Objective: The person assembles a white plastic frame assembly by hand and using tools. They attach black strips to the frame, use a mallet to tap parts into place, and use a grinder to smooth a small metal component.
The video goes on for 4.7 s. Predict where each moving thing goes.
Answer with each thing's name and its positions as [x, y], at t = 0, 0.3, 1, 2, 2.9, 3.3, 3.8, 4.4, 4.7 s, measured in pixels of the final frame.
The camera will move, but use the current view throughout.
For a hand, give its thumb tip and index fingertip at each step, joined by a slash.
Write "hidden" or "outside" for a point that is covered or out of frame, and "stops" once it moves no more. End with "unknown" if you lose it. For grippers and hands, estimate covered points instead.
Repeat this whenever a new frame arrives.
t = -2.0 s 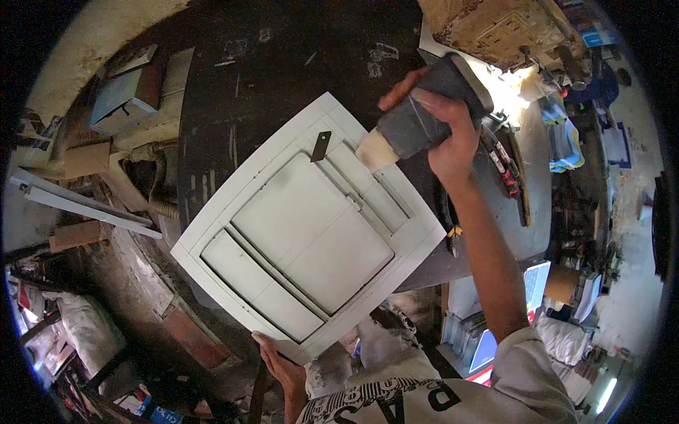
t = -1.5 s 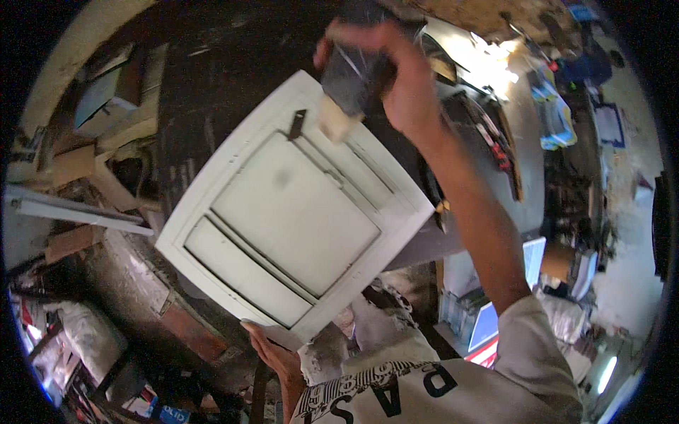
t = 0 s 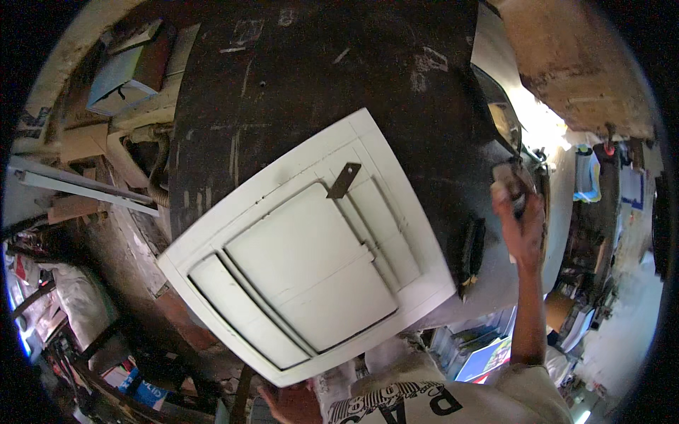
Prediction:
white die board with metal rules: [308, 254] [267, 259] [277, 240] [277, 240] [275, 241] [273, 249] [262, 233] [284, 176] [335, 140]
black mallet block with wooden end: [513, 201] [501, 212] stops
left hand: [269, 380]/[266, 359] [173, 373]/[180, 348] [357, 230]/[281, 166] [334, 349]/[241, 359] [343, 351]/[272, 351] [343, 355]/[270, 355] [352, 339]/[275, 343] [304, 310]/[218, 269] [254, 248]/[217, 149]
right hand: [491, 193]/[504, 170] [429, 225]/[434, 203] [380, 215]/[386, 214] [384, 325]/[397, 297] [401, 225]/[394, 198] [395, 258]/[391, 229] [469, 264]/[483, 245] [434, 186]/[437, 168] [430, 210]/[431, 196]

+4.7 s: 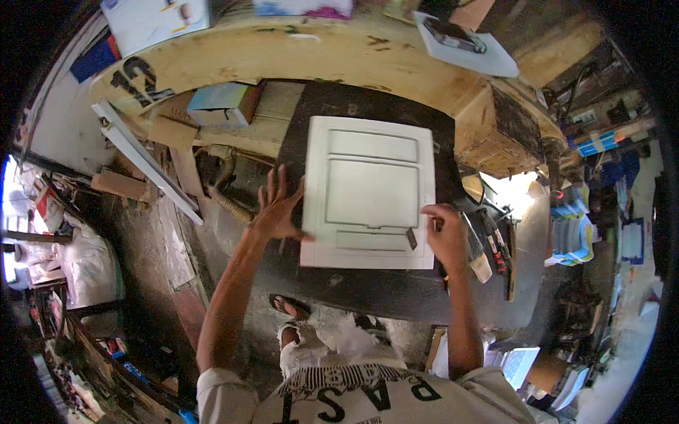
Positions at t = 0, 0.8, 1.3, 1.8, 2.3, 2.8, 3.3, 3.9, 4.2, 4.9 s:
short dark metal strip: hidden hidden hidden hidden hidden [80, 379] [91, 374] [90, 371] [88, 370] [44, 310]
bench shear lever: hidden [74, 333] [74, 333] [74, 333] [74, 333] [74, 333] [83, 319] [73, 330] [85, 318] [31, 309]
left hand: [310, 243]/[304, 178] [186, 313]/[192, 309] [114, 300]/[117, 298] [101, 369]/[103, 374] [74, 378]/[74, 381] [79, 379]/[81, 379] [95, 379]/[93, 377] [93, 375]/[89, 371] [92, 374]/[87, 370] [42, 311]/[45, 305]
right hand: [416, 227]/[417, 219] [159, 258]/[163, 251] [72, 295]/[71, 295] [69, 322]/[69, 319] [74, 336]/[71, 330] [61, 337]/[61, 334] [60, 304]/[62, 294] [49, 318]/[45, 304] [72, 304]/[72, 296] [37, 303]/[36, 298]

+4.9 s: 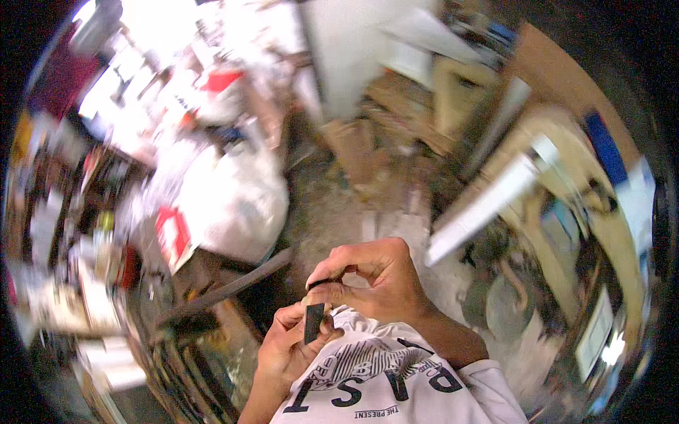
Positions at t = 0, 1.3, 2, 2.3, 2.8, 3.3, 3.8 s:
small cutter blade: hidden [580, 356] [583, 371] [581, 364] [581, 365] [578, 364] [583, 371]
short dark metal strip: [313, 322] [567, 365] [573, 371] [574, 365] [575, 365] [576, 365] [576, 371]
left hand: [299, 322]/[320, 308] [566, 372]/[564, 366] [572, 375]/[568, 375] [572, 369]/[568, 371] [572, 369]/[570, 372] [571, 370]/[570, 372] [571, 374]/[567, 372]
right hand: [320, 305]/[314, 285] [579, 361]/[580, 362] [582, 375]/[583, 375] [581, 367]/[583, 362] [581, 368]/[584, 361] [579, 370]/[581, 362] [586, 371]/[589, 363]

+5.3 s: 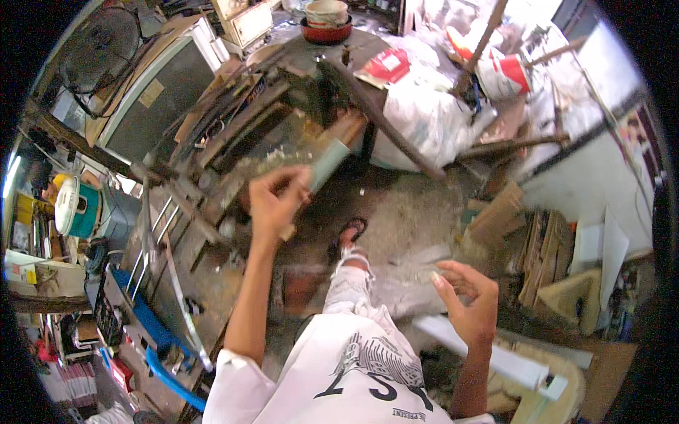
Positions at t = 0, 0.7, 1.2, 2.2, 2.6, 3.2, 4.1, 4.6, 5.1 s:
short dark metal strip: [327, 165] [264, 101] [278, 93] [277, 94] [277, 92] [277, 92] [273, 103] [255, 90] [496, 153]
bench shear lever: [387, 125] [362, 110] [358, 107] [349, 113] [355, 121] [364, 134] [353, 144] [336, 144] [453, 87]
left hand: [307, 177]/[308, 174] [249, 117]/[250, 109] [270, 99]/[273, 95] [268, 101]/[270, 96] [269, 98]/[270, 95] [269, 98]/[270, 95] [272, 103]/[257, 93] [256, 90]/[250, 84] [480, 145]/[485, 146]
right hand: [439, 281]/[442, 267] [416, 148]/[434, 164] [424, 102]/[430, 86] [387, 82]/[424, 99] [390, 94]/[427, 119] [405, 115]/[443, 136] [415, 145]/[435, 149] [379, 168]/[392, 171] [502, 168]/[510, 158]

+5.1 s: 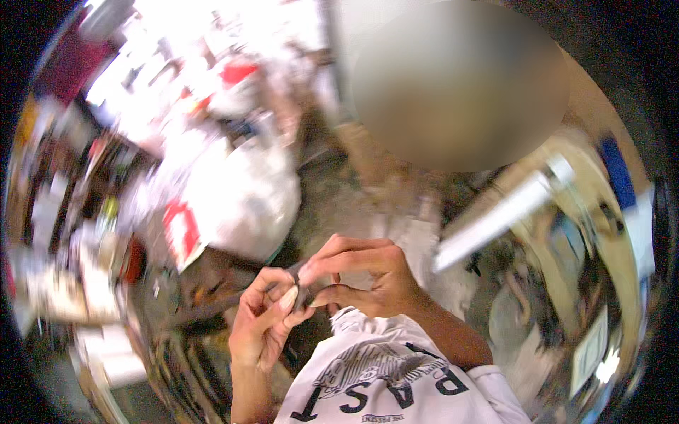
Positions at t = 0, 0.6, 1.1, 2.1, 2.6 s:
short dark metal strip: [298, 284] [581, 371] [574, 395] [572, 375] [574, 374]
left hand: [285, 298]/[287, 279] [577, 369]/[578, 365] [573, 397]/[571, 395] [572, 379]/[568, 384] [574, 378]/[569, 382]
right hand: [318, 301]/[309, 277] [587, 376]/[584, 375] [574, 400]/[574, 398] [574, 374]/[572, 374] [577, 373]/[574, 373]

